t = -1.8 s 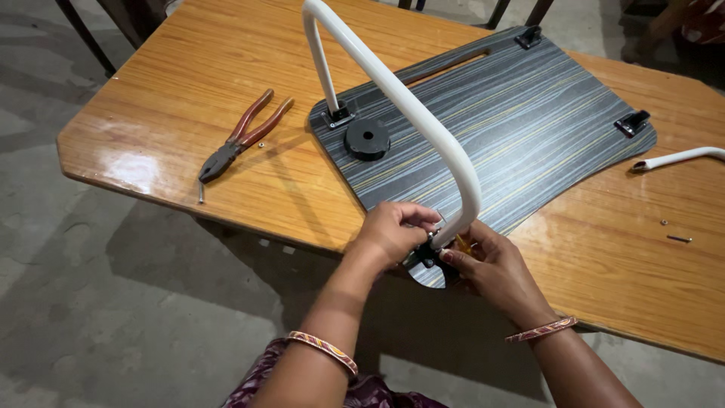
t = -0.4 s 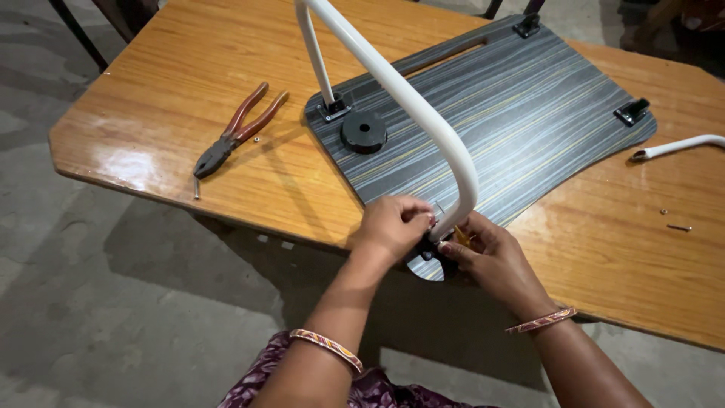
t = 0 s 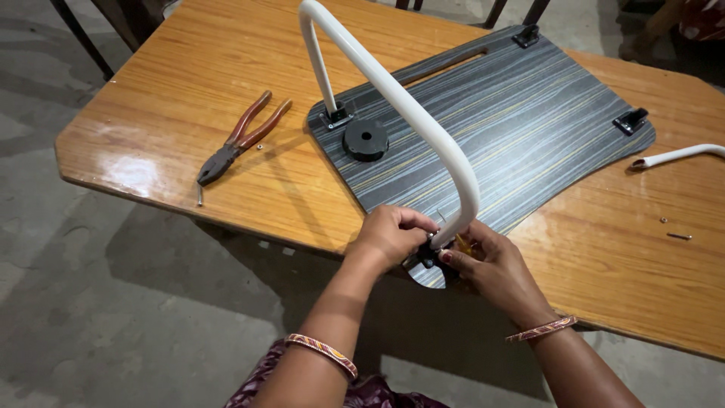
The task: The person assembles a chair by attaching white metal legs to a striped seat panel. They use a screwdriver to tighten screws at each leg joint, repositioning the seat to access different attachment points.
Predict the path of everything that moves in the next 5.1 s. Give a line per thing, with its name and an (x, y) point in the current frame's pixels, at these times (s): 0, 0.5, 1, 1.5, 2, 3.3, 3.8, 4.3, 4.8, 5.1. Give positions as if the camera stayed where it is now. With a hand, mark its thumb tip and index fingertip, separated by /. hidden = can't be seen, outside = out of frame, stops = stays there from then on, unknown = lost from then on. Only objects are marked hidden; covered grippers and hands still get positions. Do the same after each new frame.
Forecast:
yellow-handled screwdriver: (461, 241) (460, 240) (461, 244) (461, 243) (463, 245) (462, 242) (492, 263) (479, 274) (474, 269) (469, 267)
right hand: (443, 256)/(441, 240) (444, 254)/(441, 239) (444, 256)/(442, 240) (445, 256)/(442, 241) (445, 257)/(441, 241) (446, 254)/(443, 239) (494, 280)/(498, 270) (484, 289)/(477, 265) (483, 274)/(483, 278) (479, 269)/(474, 279)

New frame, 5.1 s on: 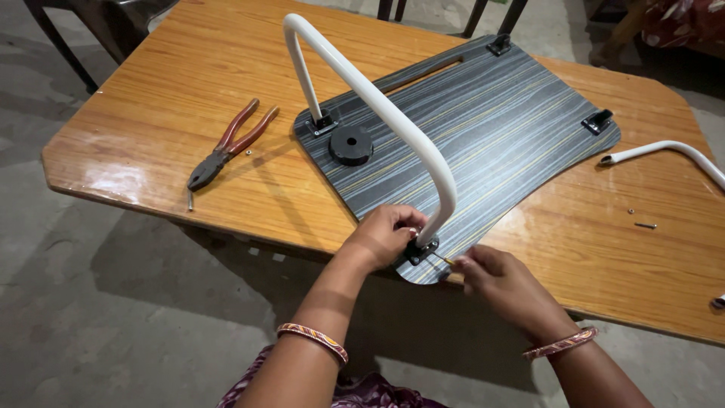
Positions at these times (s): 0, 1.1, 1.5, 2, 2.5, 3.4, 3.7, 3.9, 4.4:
right hand: (462, 264)/(458, 274) (454, 262)/(461, 275) (461, 262)/(473, 266) (448, 280)/(463, 283) (465, 262)/(467, 264) (454, 265)/(458, 278) (455, 263)/(452, 283) (450, 273)/(467, 267) (451, 269)/(449, 278)

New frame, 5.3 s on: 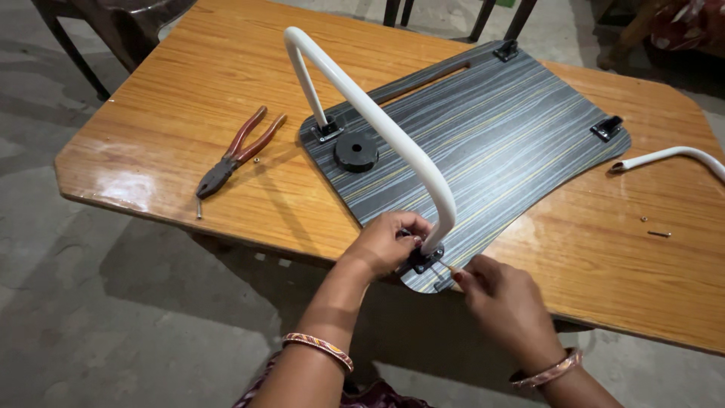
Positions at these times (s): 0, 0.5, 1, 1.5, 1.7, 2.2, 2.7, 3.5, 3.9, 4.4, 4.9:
yellow-handled screwdriver: (453, 270) (455, 274) (455, 267) (454, 273) (461, 278) (462, 276) (461, 276) (460, 278) (460, 272) (462, 284) (460, 272)
right hand: (460, 276)/(473, 289) (452, 281)/(460, 294) (459, 276)/(476, 281) (463, 272)/(459, 299) (460, 290)/(469, 293) (458, 283)/(467, 278) (459, 288)/(470, 277) (469, 275)/(457, 289) (462, 283)/(478, 285) (469, 277)/(460, 290) (462, 282)/(478, 285)

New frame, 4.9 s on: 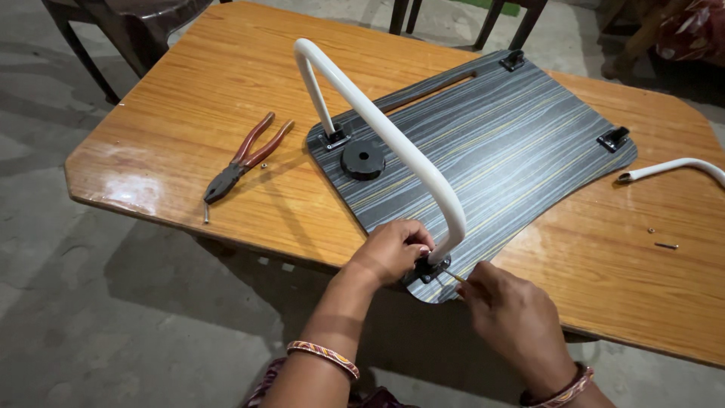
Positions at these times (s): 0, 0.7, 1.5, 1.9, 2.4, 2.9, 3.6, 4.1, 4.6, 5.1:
dark striped seat panel: (469, 160) (469, 160) (469, 160) (469, 160) (469, 160) (477, 147) (476, 146) (480, 136) (484, 136) (446, 136)
white U-shaped metal leg: (385, 127) (385, 127) (385, 127) (385, 127) (385, 127) (387, 118) (385, 129) (413, 111) (417, 114) (460, 156)
yellow-handled screwdriver: (462, 281) (461, 291) (460, 283) (459, 284) (469, 242) (448, 249) (453, 229) (459, 215) (463, 218) (516, 214)
left hand: (427, 249)/(428, 249) (424, 248)/(427, 248) (421, 249)/(427, 250) (422, 250)/(427, 251) (385, 208)/(395, 200) (365, 208)/(361, 184) (368, 228)/(363, 201) (333, 153)/(311, 118) (350, 121)/(344, 112) (350, 180)/(336, 171)
right hand: (464, 291)/(480, 294) (470, 284)/(459, 299) (469, 286)/(473, 295) (462, 283)/(461, 303) (437, 263)/(456, 251) (421, 249)/(437, 233) (448, 249)/(452, 238) (448, 233)/(457, 227) (452, 237)/(461, 234) (497, 229)/(508, 217)

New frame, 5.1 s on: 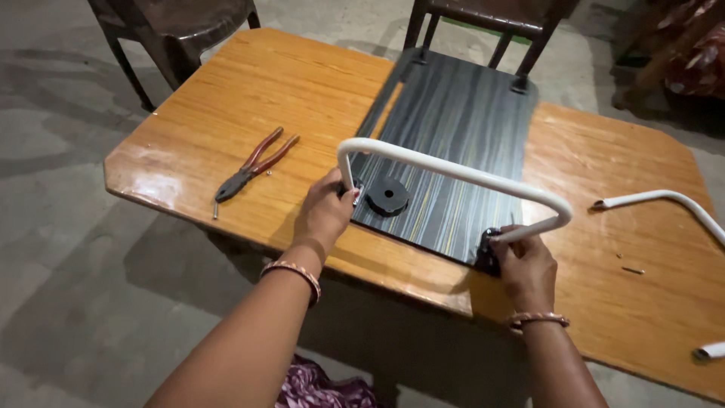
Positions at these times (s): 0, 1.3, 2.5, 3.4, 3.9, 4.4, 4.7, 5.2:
white U-shaped metal leg: (455, 171) (481, 188) (481, 188) (481, 188) (484, 189) (490, 207) (500, 219) (511, 163)
yellow-handled screwdriver: (514, 229) (432, 234) (413, 219) (395, 203) (388, 201) (381, 200) (387, 208) (390, 209)
long silver screw: (215, 210) (222, 211) (342, 211) hidden hidden hidden hidden hidden
left hand: (360, 188)/(348, 179) (220, 211)/(219, 214) (350, 213)/(351, 207) (345, 212)/(354, 200) (342, 218)/(356, 205) (343, 223)/(360, 215) (347, 226)/(360, 222) (365, 218)/(373, 216)
right hand: (495, 242)/(507, 231) (420, 242)/(412, 246) (392, 229)/(391, 226) (382, 211)/(385, 207) (381, 213)/(380, 205) (383, 204)/(386, 208) (385, 215)/(389, 224) (387, 227)/(386, 224)

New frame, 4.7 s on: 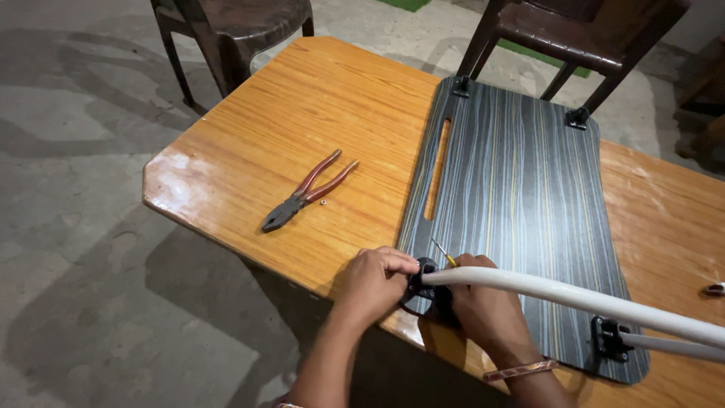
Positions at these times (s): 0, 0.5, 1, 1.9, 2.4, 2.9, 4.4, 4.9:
white U-shaped metal leg: (617, 308) (639, 244) (644, 237) (634, 236) (628, 231) (623, 232) (667, 237) (667, 237)
yellow-handled screwdriver: (451, 261) (453, 261) (451, 259) (438, 269) (445, 269) (447, 269) (480, 280) (473, 299)
long silver screw: hidden hidden hidden hidden hidden hidden (430, 285) (442, 299)
left hand: (405, 277)/(419, 274) (432, 274)/(437, 270) (425, 281)/(437, 266) (410, 273)/(417, 264) (409, 285)/(413, 273) (419, 285)/(434, 269) (428, 286)/(431, 279) (430, 301)/(433, 291)
right hand: (449, 270)/(450, 278) (448, 282)/(445, 277) (446, 281)/(445, 278) (451, 286)/(445, 281) (449, 286)/(444, 283) (448, 286)/(442, 283) (465, 295)/(464, 306) (453, 312)/(447, 308)

